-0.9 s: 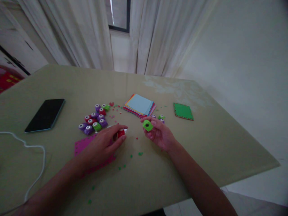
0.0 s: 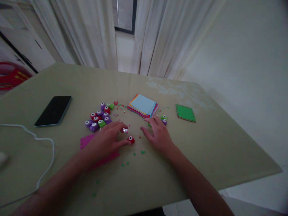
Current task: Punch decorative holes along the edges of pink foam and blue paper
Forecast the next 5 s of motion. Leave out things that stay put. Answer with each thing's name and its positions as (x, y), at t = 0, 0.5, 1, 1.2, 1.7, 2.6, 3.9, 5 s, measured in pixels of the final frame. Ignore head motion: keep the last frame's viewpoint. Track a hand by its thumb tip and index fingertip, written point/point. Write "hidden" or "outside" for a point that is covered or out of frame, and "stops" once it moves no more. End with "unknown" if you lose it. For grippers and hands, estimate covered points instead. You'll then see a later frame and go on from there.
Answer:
green craft punch: (150, 126) (151, 124) (148, 127) (143, 129) (142, 130) (141, 131) (146, 127) (156, 122)
red craft punch: (131, 140) (135, 135) (130, 130) (133, 131) (133, 133) (134, 134) (128, 126) (139, 129)
pink foam sheet: (99, 150) (110, 153) stops
left hand: (129, 140)/(127, 131) (129, 139)/(131, 127) (132, 134)/(135, 126) (134, 136)/(134, 127) (134, 136)/(135, 129) (134, 137)/(135, 129) (130, 130)/(129, 123) (121, 140)/(121, 134)
right hand: (141, 128)/(142, 121) (140, 130)/(141, 123) (146, 131)/(145, 122) (142, 135)/(141, 125) (140, 138)/(140, 127) (140, 140)/(140, 128) (143, 131)/(142, 125) (138, 133)/(138, 128)

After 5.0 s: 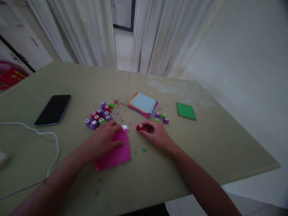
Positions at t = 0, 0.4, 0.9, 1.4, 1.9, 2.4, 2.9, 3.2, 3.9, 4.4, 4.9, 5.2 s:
red craft punch: (140, 127) (137, 129) stops
pink foam sheet: (112, 150) (119, 147) (122, 146) stops
left hand: (122, 139)/(122, 132) (129, 137)/(128, 130) (131, 137)/(130, 129) (132, 137)/(132, 127) (132, 138)/(133, 127) (134, 141)/(130, 132) (133, 141)/(132, 131) (134, 141)/(132, 131) (133, 141)/(132, 132) (133, 141)/(132, 132) (134, 140)/(132, 130) (135, 135)/(135, 128)
right hand: (139, 131)/(139, 127) (135, 133)/(136, 129) (136, 132)/(137, 128) (137, 134)/(137, 129) (136, 134)/(135, 129) (137, 133)/(135, 128) (137, 132)/(136, 127) (137, 133)/(136, 128) (137, 133)/(136, 129) (137, 133)/(136, 129) (152, 120)/(151, 115) (155, 121)/(154, 118)

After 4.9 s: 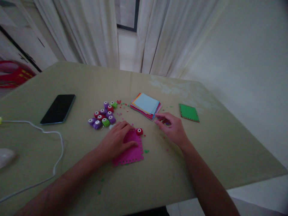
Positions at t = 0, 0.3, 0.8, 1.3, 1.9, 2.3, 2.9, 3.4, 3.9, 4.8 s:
green craft punch: (159, 122) (159, 121) (158, 122) (158, 122) (155, 122) (141, 126) (140, 129) (140, 129) (140, 129) (144, 123)
left hand: (137, 141)/(135, 131) (137, 136)/(138, 129) (139, 132)/(139, 131) (138, 132)/(139, 131) (138, 133)/(139, 130) (137, 129)/(138, 125) (138, 131)/(139, 127) (138, 131)/(140, 128) (137, 131)/(139, 129) (138, 130)/(138, 124)
right hand: (155, 121)/(154, 116) (158, 123)/(157, 119) (158, 126)/(157, 120) (158, 125)/(156, 121) (154, 125)/(153, 120) (142, 130)/(137, 123) (140, 132)/(137, 127) (139, 133)/(137, 128) (139, 133)/(137, 128) (144, 127)/(145, 120)

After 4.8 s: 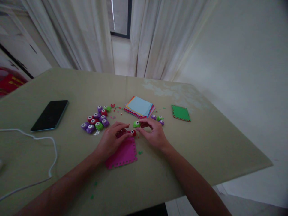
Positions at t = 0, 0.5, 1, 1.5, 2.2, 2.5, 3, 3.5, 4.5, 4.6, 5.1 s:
green craft punch: (137, 124) (153, 124) hidden hidden hidden (154, 123) stops
red craft punch: (133, 133) (133, 133) (142, 129) (147, 125) (147, 127) (149, 127) stops
pink foam sheet: (121, 149) (121, 149) (121, 151) (119, 150) (125, 157) (127, 158) (125, 148) (128, 140) (181, 113) (180, 113) (179, 115)
left hand: (131, 132)/(131, 126) (125, 130)/(128, 131) (129, 140)/(129, 132) (129, 146)/(125, 137) (131, 139)/(132, 137) (132, 141)/(131, 135) (122, 133)/(121, 123) (124, 132)/(124, 133) (132, 141)/(129, 145) stops
right hand: (137, 129)/(138, 122) (153, 125)/(155, 122) (141, 131)/(141, 129) (144, 127)/(146, 125) (145, 122)/(144, 126) (132, 140)/(135, 141) (142, 130)/(141, 134) (145, 128)/(145, 130) (189, 113)/(190, 114) (186, 114)/(189, 115) (180, 114)/(184, 115)

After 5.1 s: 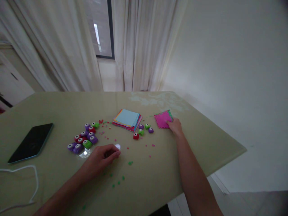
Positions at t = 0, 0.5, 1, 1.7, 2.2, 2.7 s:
pink foam sheet: (163, 120) (114, 140) (117, 144) (118, 141) (118, 142) (121, 144)
green-topped stack of punched sheets: (165, 118) (115, 138) (116, 143) (117, 139) (116, 140) (119, 142)
left hand: (120, 153)/(119, 157) (112, 142)/(112, 141) (117, 145)/(116, 140) (114, 142)/(112, 139) (113, 142)/(114, 139) (114, 140)/(113, 135)
right hand: (165, 120)/(168, 120) (118, 143)/(115, 137) (116, 153)/(121, 134) (115, 150)/(122, 136) (114, 153)/(118, 140) (126, 135)/(128, 133)

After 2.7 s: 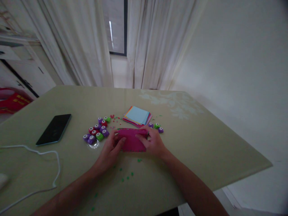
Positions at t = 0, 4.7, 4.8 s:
pink foam sheet: (132, 140) (179, 123) (179, 123)
left hand: (126, 136)/(125, 131) (135, 138)/(138, 135) (134, 126)/(139, 121)
right hand: (137, 133)/(139, 130) (150, 204)/(147, 196) (153, 164)/(149, 161)

